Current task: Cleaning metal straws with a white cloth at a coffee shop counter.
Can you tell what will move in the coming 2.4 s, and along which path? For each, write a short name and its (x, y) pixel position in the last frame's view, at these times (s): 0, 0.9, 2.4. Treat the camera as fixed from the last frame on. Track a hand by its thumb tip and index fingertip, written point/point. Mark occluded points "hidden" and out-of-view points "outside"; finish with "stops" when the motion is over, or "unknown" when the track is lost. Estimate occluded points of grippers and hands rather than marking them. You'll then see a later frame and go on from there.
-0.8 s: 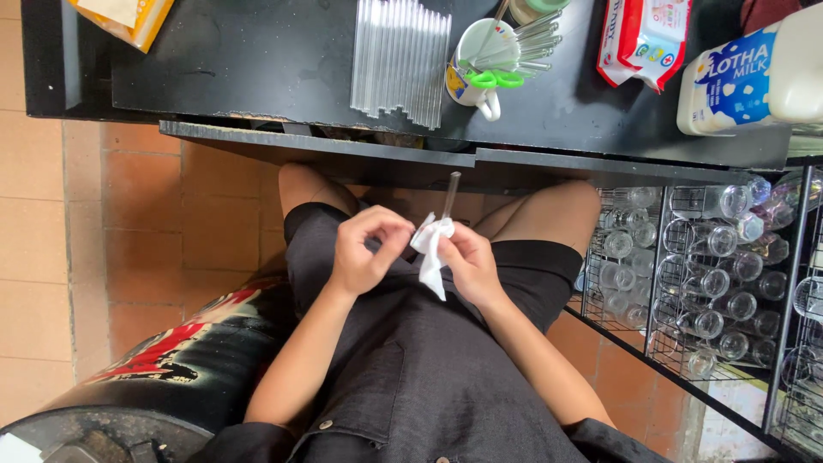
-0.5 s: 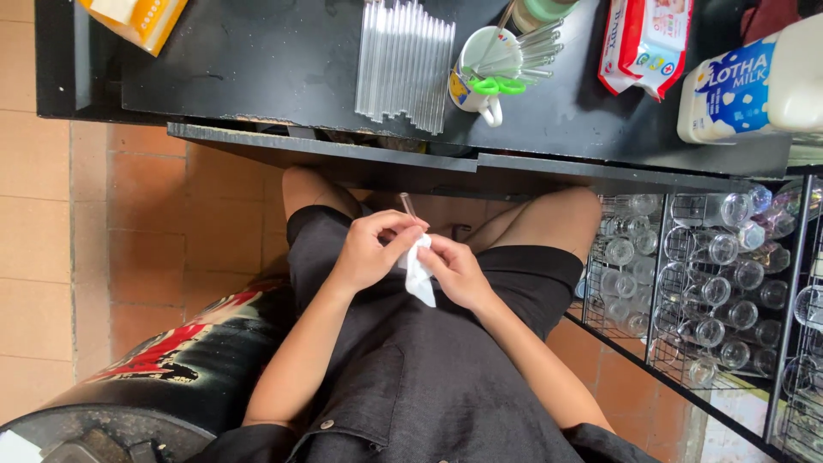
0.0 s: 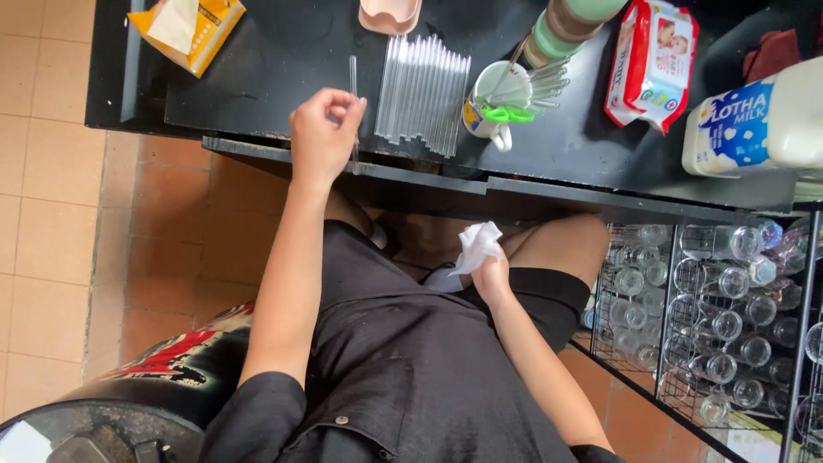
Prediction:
clear straw: (354, 113) (375, 91) (374, 88)
left hand: (364, 100)/(355, 103) (380, 36)/(387, 38) (390, 59)/(393, 42)

